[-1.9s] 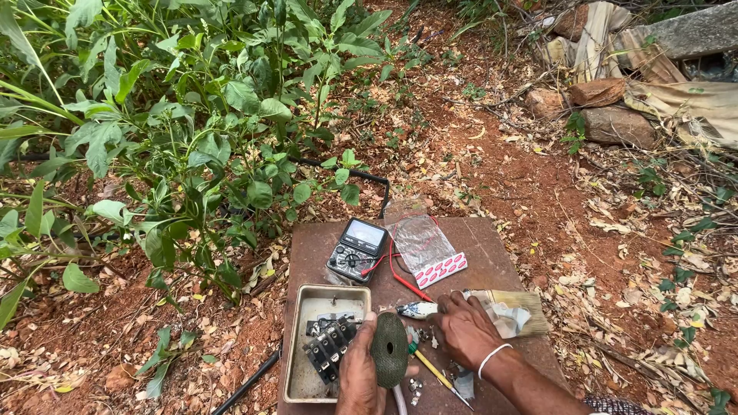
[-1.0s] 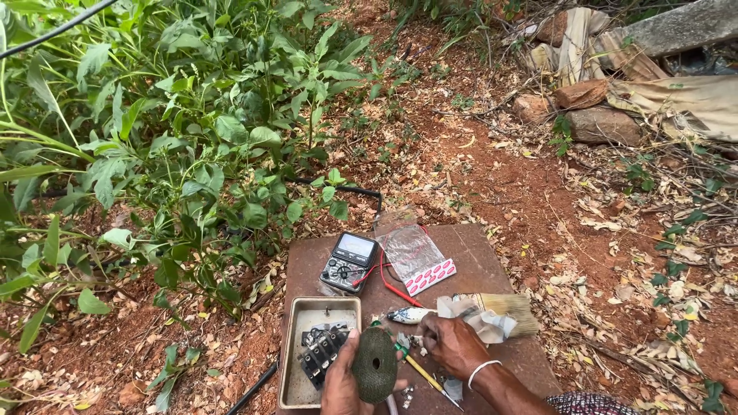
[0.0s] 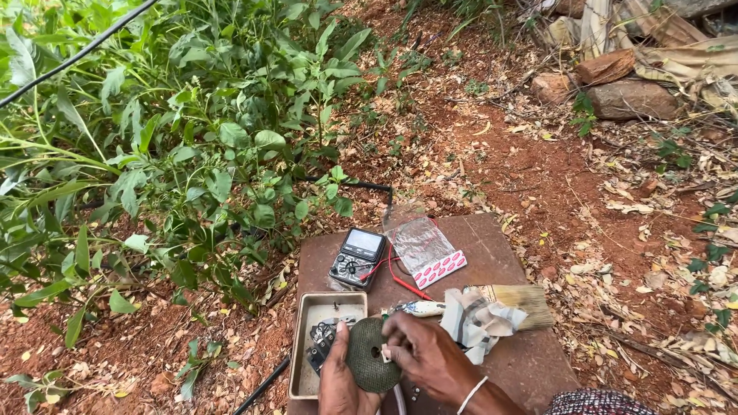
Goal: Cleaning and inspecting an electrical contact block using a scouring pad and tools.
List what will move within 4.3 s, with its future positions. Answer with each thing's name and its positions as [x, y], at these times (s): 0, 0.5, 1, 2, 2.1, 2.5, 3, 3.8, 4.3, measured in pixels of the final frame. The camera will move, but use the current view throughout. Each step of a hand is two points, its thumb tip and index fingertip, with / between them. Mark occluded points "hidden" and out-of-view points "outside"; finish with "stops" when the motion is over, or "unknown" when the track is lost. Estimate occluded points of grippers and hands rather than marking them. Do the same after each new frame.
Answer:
small metal contact piece: [386, 353] [395, 343] [392, 342] [382, 351] [396, 336] [395, 340] [399, 333] [384, 365] [400, 348]
left hand: [336, 326]/[377, 322] [339, 323]/[376, 311] [334, 323]/[373, 312] [336, 327]/[370, 311] [338, 325]/[374, 309] stops
right hand: [387, 351]/[390, 339] [400, 340]/[395, 335] [396, 351]/[391, 334] [390, 360]/[384, 349] [405, 341]/[399, 337] [398, 342]/[396, 338] [407, 335]/[402, 331] [389, 375]/[387, 364] [405, 342]/[400, 329]

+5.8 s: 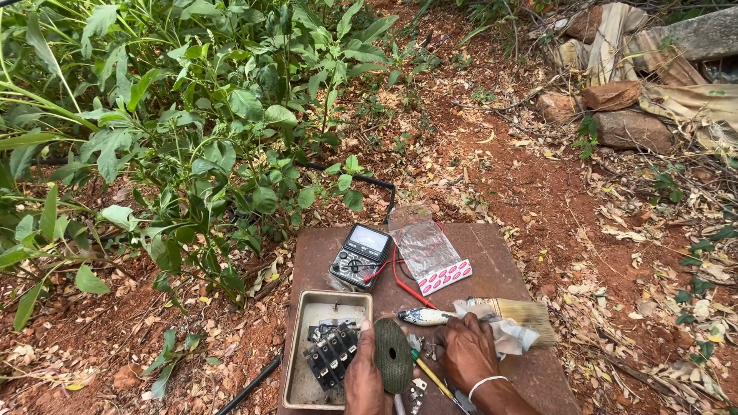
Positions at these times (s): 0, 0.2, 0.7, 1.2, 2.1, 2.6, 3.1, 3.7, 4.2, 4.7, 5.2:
dark green round scouring pad: [392, 355] [391, 354] [391, 354] [391, 355] [392, 356] [399, 358] [400, 358] [399, 359] [404, 360] [400, 364] [401, 367]
small metal contact piece: hidden hidden hidden [429, 347] [437, 335] [404, 342] [405, 338] [403, 344] [407, 331] [400, 346] [400, 347]
left hand: [362, 327]/[392, 320] [360, 326]/[391, 317] [359, 329]/[387, 317] [359, 327]/[389, 316] [360, 327]/[392, 323] [361, 328]/[399, 321] [361, 328]/[400, 322] [371, 327]/[405, 320] [378, 328]/[406, 319] [375, 335]/[399, 324] [381, 334]/[406, 324]
right hand: [439, 350]/[438, 340] [445, 342]/[440, 332] [432, 360]/[428, 344] [430, 359]/[426, 340] [438, 340]/[439, 327] [410, 342]/[409, 334] [412, 340]/[411, 329] [406, 347]/[405, 332] [411, 335]/[404, 328] [404, 351]/[403, 340] [404, 355]/[402, 341]

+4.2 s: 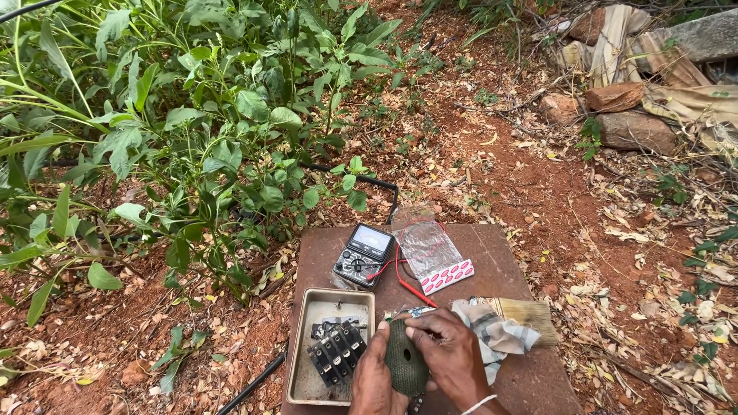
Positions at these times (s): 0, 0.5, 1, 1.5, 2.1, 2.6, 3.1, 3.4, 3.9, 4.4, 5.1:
dark green round scouring pad: [405, 357] [401, 362] [402, 365] [385, 351] [389, 349] [398, 352] [400, 355] stops
small metal contact piece: [408, 329] [401, 344] [401, 345] [418, 358] hidden hidden hidden hidden hidden hidden hidden
small metal contact piece: hidden hidden hidden hidden hidden hidden hidden hidden hidden [453, 355] [404, 344]
left hand: [380, 326]/[407, 318] [376, 333]/[401, 322] [383, 332]/[408, 323] [359, 327]/[381, 310] [362, 325]/[384, 310] [373, 326]/[398, 315] [376, 328]/[400, 316] [378, 329]/[402, 318] [378, 329]/[403, 318] [378, 327]/[406, 324] [374, 327]/[404, 317]
right hand: [412, 333]/[405, 326] [405, 349]/[404, 339] [405, 353]/[403, 339] [423, 355]/[420, 358] [452, 361]/[445, 358] [480, 360]/[469, 357] [475, 359]/[463, 329] [447, 366]/[457, 368] [449, 363]/[451, 364] [458, 354]/[457, 357] [407, 345]/[411, 342]

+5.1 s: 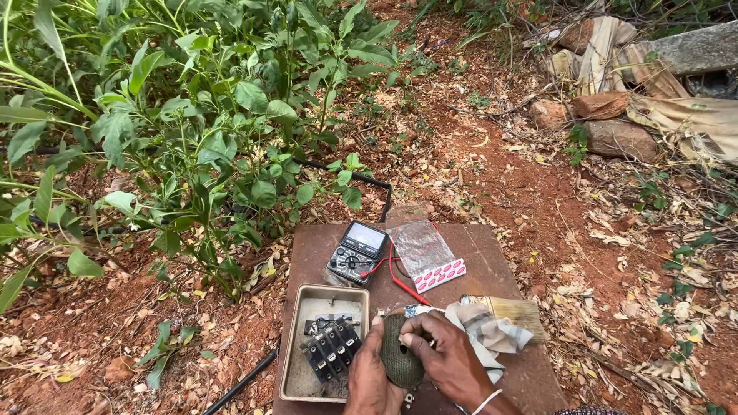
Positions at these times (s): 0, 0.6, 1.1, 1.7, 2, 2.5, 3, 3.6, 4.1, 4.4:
small metal contact piece: [402, 339] [408, 334] [401, 342] [394, 354] [402, 337] [407, 331] [403, 337] [397, 348] [412, 350] [420, 371]
left hand: [372, 321]/[402, 311] [376, 321]/[406, 315] [374, 322]/[403, 315] [378, 326]/[406, 318] [386, 326]/[413, 323] [387, 325]/[414, 319] [386, 328]/[413, 324] [376, 327]/[400, 318] [379, 322]/[402, 314] [374, 322]/[388, 315]
right hand: [405, 340]/[408, 337] [413, 338]/[409, 330] [406, 345]/[404, 335] [398, 359]/[398, 351] [405, 342]/[404, 336] [411, 336]/[410, 334] [408, 344]/[406, 337] [402, 354]/[400, 347] [418, 342]/[408, 340] [429, 376]/[423, 380]

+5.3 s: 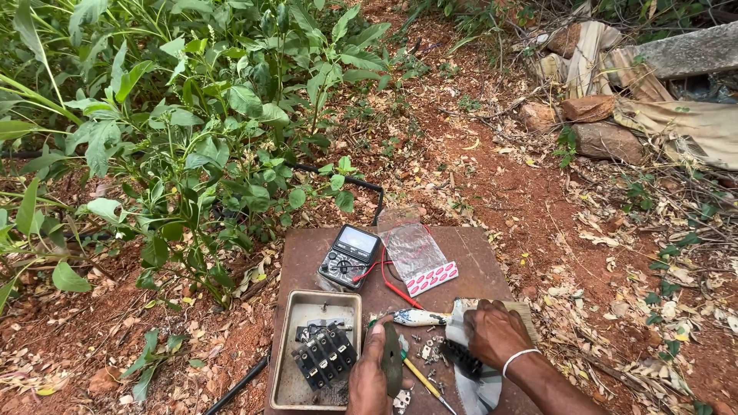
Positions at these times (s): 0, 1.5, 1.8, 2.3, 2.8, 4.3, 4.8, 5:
dark green round scouring pad: [391, 359] [405, 362] [404, 364] [429, 357] [430, 355] [437, 367] [425, 360] [433, 363]
grey-white striped cloth: [473, 352] [505, 340] stops
small metal contact piece: hidden [415, 346] [412, 350] [447, 353] [446, 350] [437, 343] [429, 356] [433, 343]
left hand: [373, 327]/[391, 319] [376, 325]/[409, 319] [373, 331]/[405, 320] [400, 320]/[437, 315] [403, 318]/[438, 310] [421, 324]/[447, 324] [409, 320]/[434, 329] [412, 322]/[436, 317]
right hand: [477, 331]/[475, 331] [413, 355]/[420, 347] [417, 346]/[413, 347] [449, 344]/[448, 337] [453, 358]/[444, 337] [444, 349]/[439, 341] [435, 363]/[429, 352] [440, 349]/[427, 342]

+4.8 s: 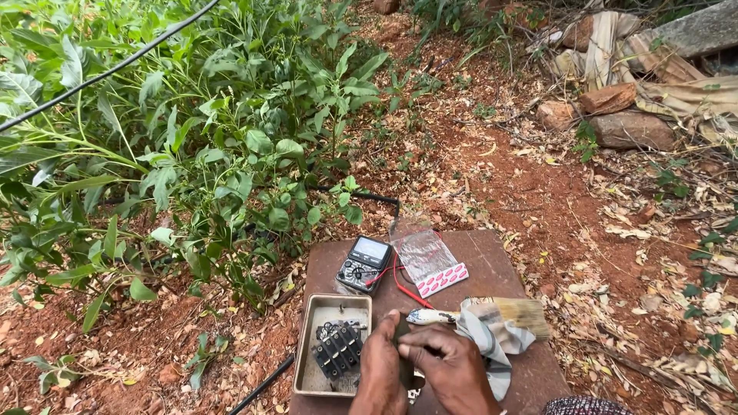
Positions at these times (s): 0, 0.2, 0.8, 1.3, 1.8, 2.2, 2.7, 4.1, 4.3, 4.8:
dark green round scouring pad: [404, 350] [404, 350] [399, 349] [384, 352] [388, 357] [391, 362] stops
small metal contact piece: [401, 345] [407, 334] [416, 350] hidden hidden hidden hidden hidden hidden hidden
left hand: [388, 315]/[413, 323] [383, 315]/[409, 311] [374, 316]/[403, 313] [359, 327]/[386, 318] [362, 330]/[391, 321] [365, 335]/[394, 325] [365, 335]/[394, 326] [368, 333]/[392, 324] [369, 332]/[393, 322] [371, 331]/[400, 321]
right hand: [405, 351]/[403, 342] [411, 338]/[404, 334] [416, 337]/[408, 335] [455, 340]/[442, 338] [454, 347]/[437, 341] [448, 358]/[436, 341] [438, 356]/[444, 353] [391, 344]/[390, 336] [388, 349]/[389, 337] [399, 339]/[397, 332]

